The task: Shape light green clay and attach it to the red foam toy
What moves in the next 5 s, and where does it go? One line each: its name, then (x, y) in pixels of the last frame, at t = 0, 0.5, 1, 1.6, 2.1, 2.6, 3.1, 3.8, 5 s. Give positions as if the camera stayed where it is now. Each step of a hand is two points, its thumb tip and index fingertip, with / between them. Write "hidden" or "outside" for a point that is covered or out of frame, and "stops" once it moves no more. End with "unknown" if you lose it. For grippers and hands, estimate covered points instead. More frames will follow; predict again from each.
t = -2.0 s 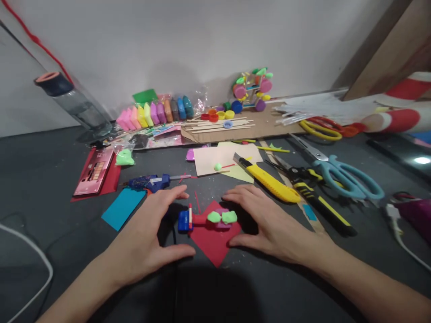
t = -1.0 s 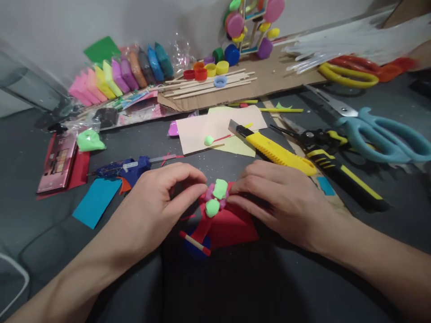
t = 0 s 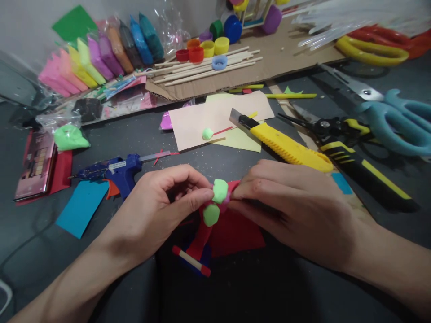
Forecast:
left hand: (217, 189)/(211, 198) (214, 184)/(212, 188) (218, 186)/(216, 187) (221, 197)/(216, 192) (220, 192)/(221, 194) (221, 191)/(225, 190) (228, 187)/(225, 191) (228, 183)/(226, 189) (202, 171)/(203, 165)
right hand: (229, 200)/(234, 206) (229, 196)/(232, 202) (231, 194)/(232, 193) (222, 198)/(222, 193) (223, 196)/(226, 192) (223, 200)/(230, 200) (228, 197)/(233, 197) (231, 197)/(234, 197) (224, 211)/(204, 181)

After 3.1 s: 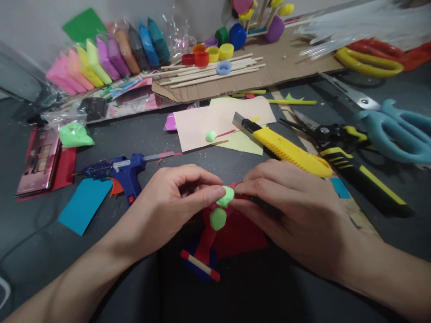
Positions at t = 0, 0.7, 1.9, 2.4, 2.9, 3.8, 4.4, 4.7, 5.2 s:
red foam toy scooter with green clay: (211, 229) (211, 229) (212, 230) (213, 195) (216, 198) (214, 199) (211, 199) (208, 198) (206, 201)
red square sheet: (236, 227) (236, 227) (236, 227) (230, 232) stops
left hand: (231, 187)/(229, 192) (232, 184)/(229, 190) (207, 171)/(207, 166) (172, 146)/(177, 134) (242, 246)/(248, 235) (236, 250)/(239, 224) (230, 246)/(234, 221) (230, 249)/(236, 222) (235, 266)/(230, 212)
right hand: (232, 198)/(235, 198) (235, 197)/(237, 198) (228, 211)/(209, 181) (220, 212)/(224, 179) (240, 210)/(241, 198) (240, 208)/(234, 201) (240, 209)/(239, 203) (240, 213)/(231, 192) (248, 218)/(230, 206)

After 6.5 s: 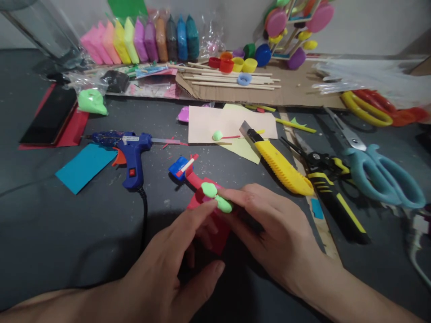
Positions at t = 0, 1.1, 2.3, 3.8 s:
left hand: (214, 261)/(219, 205) (209, 251)/(219, 205) (211, 255)/(220, 200) (210, 217)/(208, 193)
right hand: (227, 208)/(216, 194) (219, 209)/(211, 197) (221, 206)/(211, 197) (215, 213)/(215, 208)

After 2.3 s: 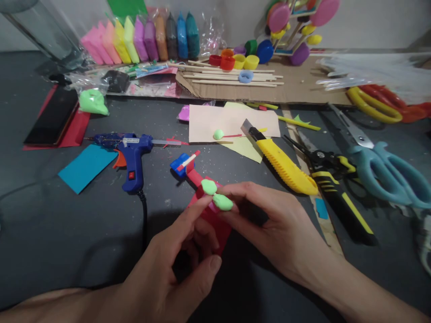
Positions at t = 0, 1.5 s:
left hand: (212, 255)/(221, 200) (211, 217)/(209, 192)
right hand: (222, 206)/(212, 197) (216, 213)/(216, 208)

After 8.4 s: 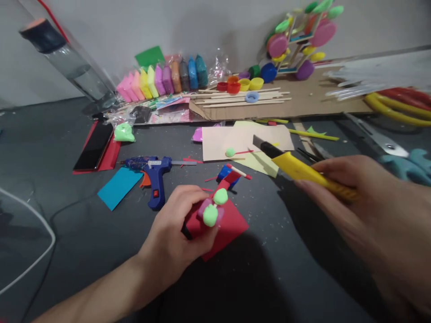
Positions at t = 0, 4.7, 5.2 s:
red foam toy scooter with green clay: (218, 197) (205, 183) (205, 183)
left hand: (209, 218)/(211, 200) (194, 202)/(182, 189) (196, 200)/(181, 188)

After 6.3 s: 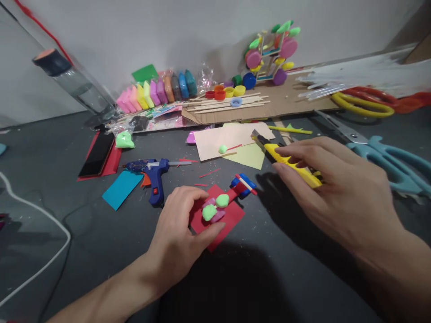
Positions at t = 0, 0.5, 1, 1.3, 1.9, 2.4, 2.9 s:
left hand: (214, 215)/(208, 201) (212, 219)/(215, 204) (215, 229)/(221, 211) (214, 226)/(221, 207) (215, 223)/(223, 210) (219, 222)/(224, 212) (216, 222)/(215, 196)
right hand: (277, 164)/(278, 156) (231, 223)/(224, 224) (243, 211)/(239, 226) (244, 207)/(245, 233) (242, 215)/(231, 225) (235, 217)/(234, 225) (230, 220)/(242, 212)

